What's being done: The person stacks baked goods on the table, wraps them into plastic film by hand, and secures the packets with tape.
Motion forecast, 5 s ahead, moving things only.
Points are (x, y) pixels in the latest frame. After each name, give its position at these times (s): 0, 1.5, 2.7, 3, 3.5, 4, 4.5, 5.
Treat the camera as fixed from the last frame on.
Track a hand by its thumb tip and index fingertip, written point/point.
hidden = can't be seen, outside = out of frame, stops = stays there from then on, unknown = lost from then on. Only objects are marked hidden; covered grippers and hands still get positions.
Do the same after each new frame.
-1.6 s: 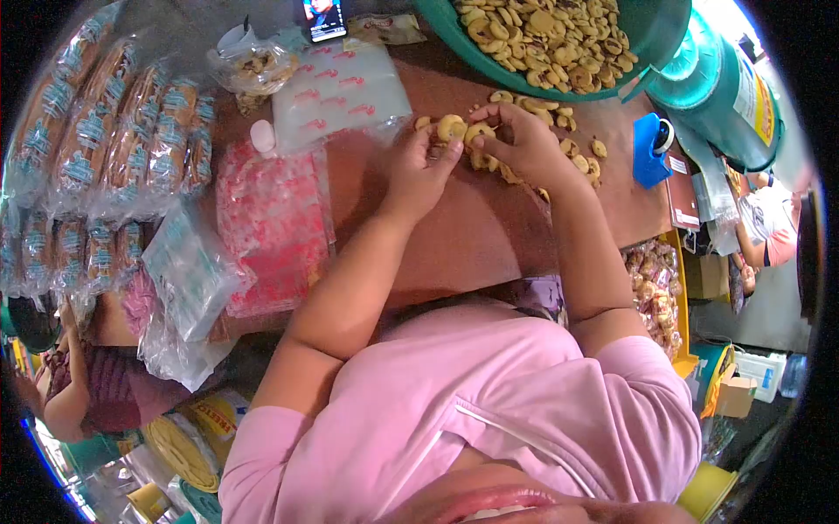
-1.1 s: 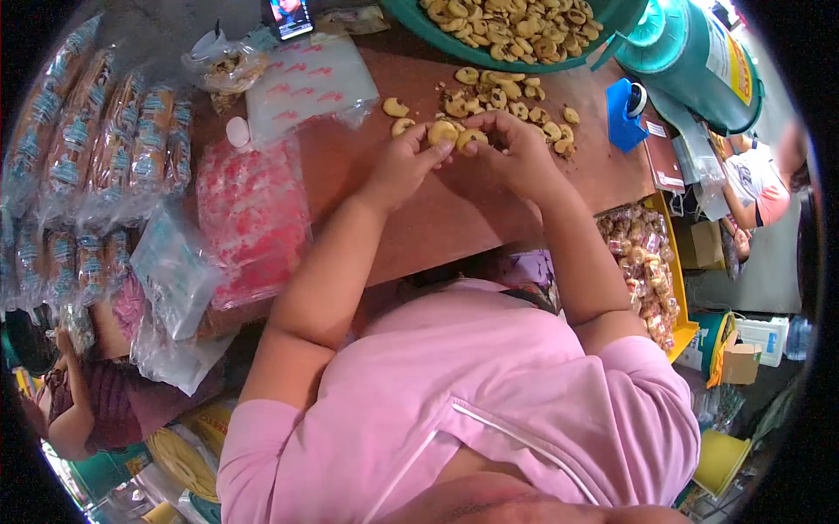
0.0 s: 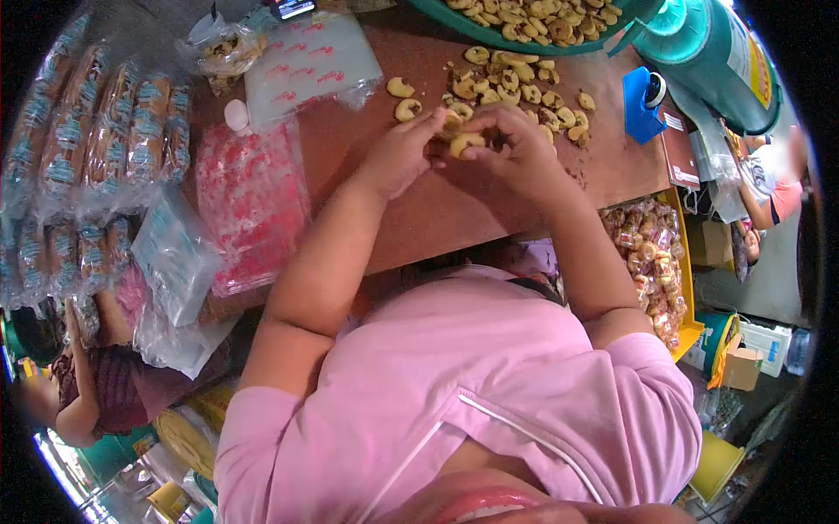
stack of crescent cookies: (456, 132) (399, 129) (412, 130) (399, 122) (396, 120) (389, 118) (389, 124) (413, 132)
left hand: (434, 109)/(453, 120) (368, 97)/(402, 100) (385, 96)/(417, 103) (366, 96)/(394, 103) (360, 94)/(386, 98) (359, 92)/(381, 99) (358, 88)/(383, 104) (400, 93)/(424, 99)
right hand: (472, 148)/(469, 124) (459, 88)/(475, 73) (418, 151)/(424, 116) (428, 155)/(407, 129) (427, 154)/(409, 132) (426, 166)/(408, 146) (498, 137)/(492, 119) (504, 69)/(511, 63)

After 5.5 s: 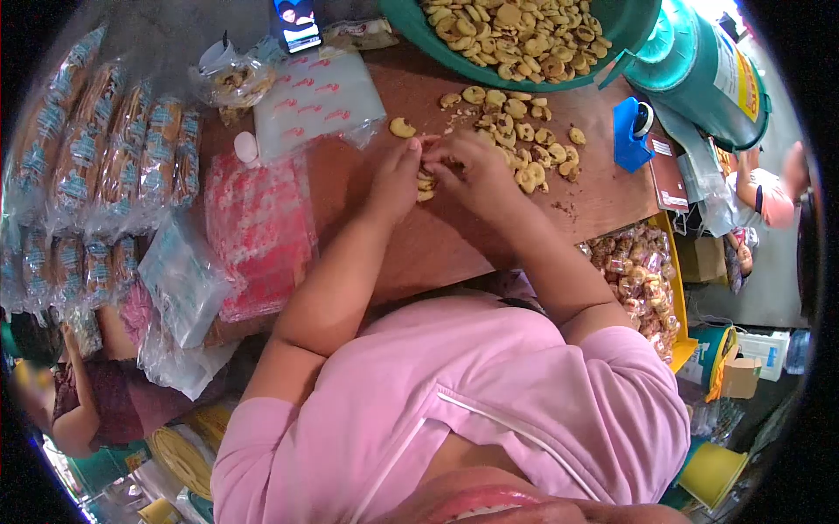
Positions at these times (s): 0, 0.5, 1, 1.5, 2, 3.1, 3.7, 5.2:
stack of crescent cookies: (425, 182) (425, 178) (410, 161) (431, 184) (433, 248) (446, 295) (444, 266) (497, 216)
left hand: (413, 135)/(435, 138) (413, 135)/(436, 154) (382, 127)/(417, 137) (404, 146)/(445, 154) (401, 217)/(437, 209) (418, 251)/(458, 256) (427, 216)/(450, 222) (282, 235)/(279, 220)
right hand: (432, 167)/(430, 151) (448, 163)/(445, 146) (475, 108)/(477, 96) (447, 178)/(445, 149) (459, 266)/(454, 226) (459, 311)/(452, 271) (436, 297)/(434, 224) (523, 225)/(488, 181)

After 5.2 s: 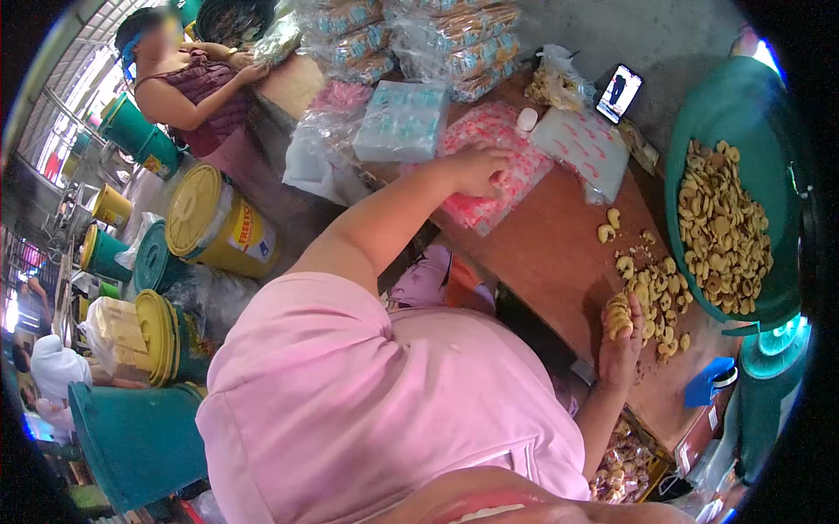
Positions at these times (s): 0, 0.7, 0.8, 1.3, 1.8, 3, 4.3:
stack of crescent cookies: (617, 316) (526, 300) (538, 279) (550, 257) (629, 313) (591, 293) (586, 296)
clear plastic film sheet with red print: (493, 164) (541, 175) (558, 182) (511, 95) (583, 290) (571, 277) (575, 289)
left hand: (495, 182)/(503, 174) (567, 164)/(567, 168) (565, 165)/(569, 166) (502, 69)/(498, 65) (568, 301)/(567, 298) (545, 300)/(564, 263) (567, 304)/(605, 281)
right hand: (629, 331)/(630, 295) (517, 317)/(525, 271) (530, 292)/(542, 259) (540, 264)/(560, 232) (627, 311)/(639, 298) (572, 292)/(620, 273) (565, 302)/(622, 276)

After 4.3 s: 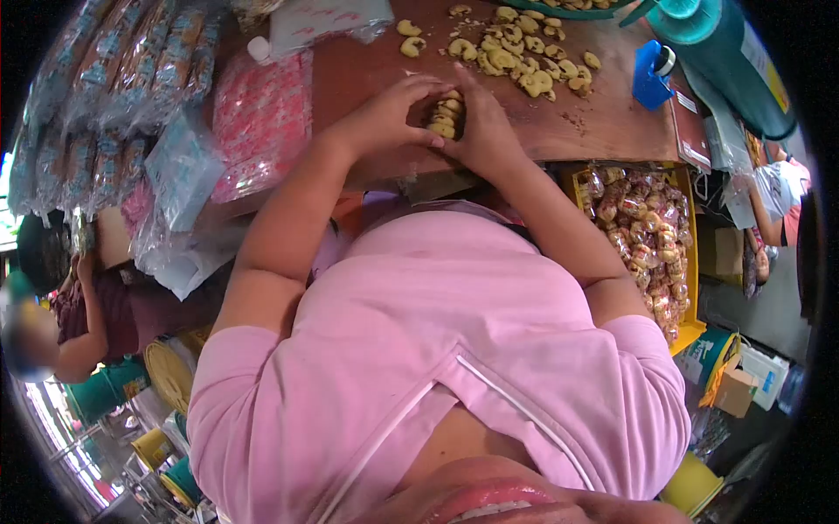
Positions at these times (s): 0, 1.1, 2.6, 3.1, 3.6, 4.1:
clear plastic film sheet with red print: (430, 121) (463, 121) (402, 105) stops
left hand: (438, 138)/(449, 85) (428, 139)/(447, 91) (392, 100)/(403, 79) (387, 147)/(383, 134) (410, 146)/(391, 132) (403, 97)/(400, 92)
right hand: (434, 139)/(458, 66) (470, 106)/(474, 121) (417, 123)/(414, 108) (419, 127)/(409, 111) (419, 120)/(413, 107) (415, 117)/(414, 102)

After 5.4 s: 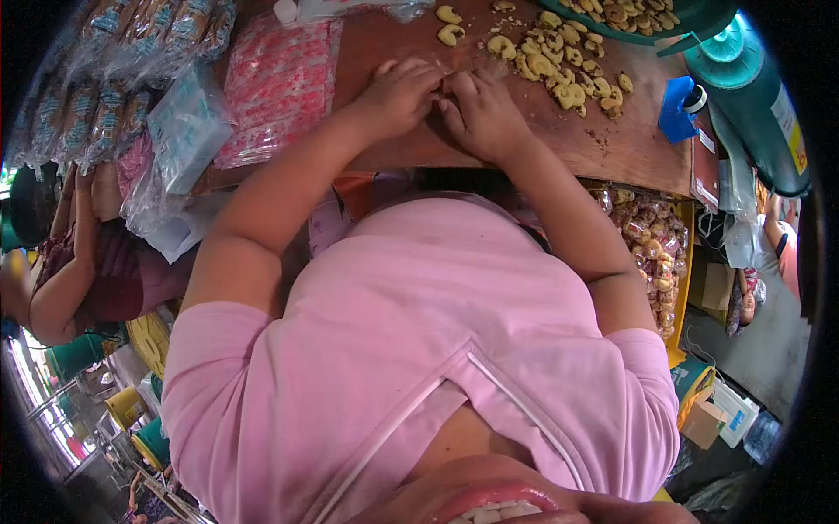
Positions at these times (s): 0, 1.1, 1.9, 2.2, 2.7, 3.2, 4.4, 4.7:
clear plastic film sheet with red print: (440, 89) (448, 89) (468, 114) (477, 118) (468, 123) (483, 125) (462, 122) (461, 120)
left hand: (432, 97)/(438, 81) (452, 137)/(440, 99) (465, 126)/(450, 94) (465, 129)/(454, 97) (468, 141)/(461, 104) (459, 141)/(462, 110) (462, 138)/(455, 98) (463, 140)/(459, 91)
right hand: (445, 101)/(449, 86) (446, 147)/(445, 120) (490, 169)/(493, 135) (494, 145)/(496, 137) (474, 127)/(476, 118) (495, 172)/(490, 159) (476, 102)/(470, 90) (476, 103)/(471, 92)

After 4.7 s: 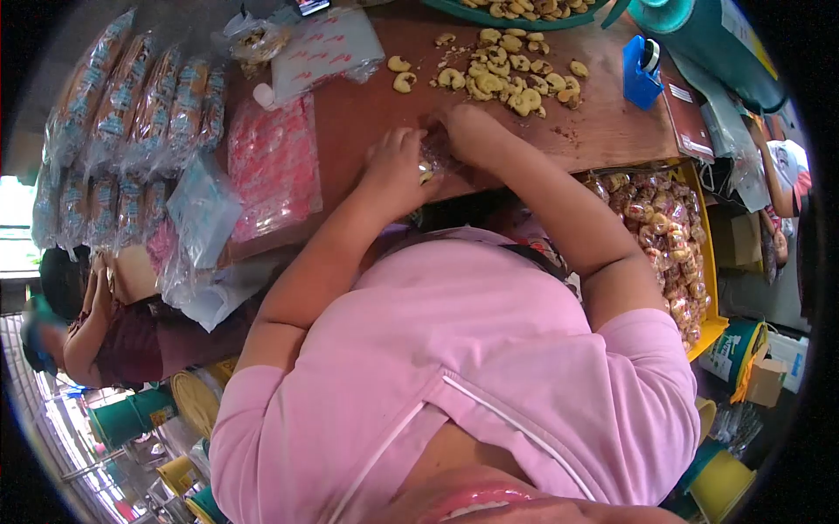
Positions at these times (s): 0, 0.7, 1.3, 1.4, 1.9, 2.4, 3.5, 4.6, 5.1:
stack of crescent cookies: (426, 169) (426, 171) (424, 170) (424, 171) (424, 171) (424, 171) (424, 163) hidden (520, 103)
clear plastic film sheet with red print: (434, 157) (437, 167) (436, 171) (437, 171) (447, 166) (432, 170) (429, 164) hidden (523, 112)
left hand: (437, 175)/(420, 132) (433, 179)/(425, 143) (434, 183)/(425, 148) (433, 183)/(425, 149) (435, 181)/(426, 154) (433, 183)/(427, 145) (385, 189)/(420, 165) (503, 190)/(504, 161) (549, 104)/(530, 113)
right hand: (446, 138)/(439, 129) (455, 152)/(447, 143) (446, 175)/(439, 157) (456, 170)/(444, 152) (490, 160)/(480, 150) (443, 172)/(436, 162) (446, 185)/(441, 162) (664, 81)/(660, 78) (646, 102)/(654, 109)

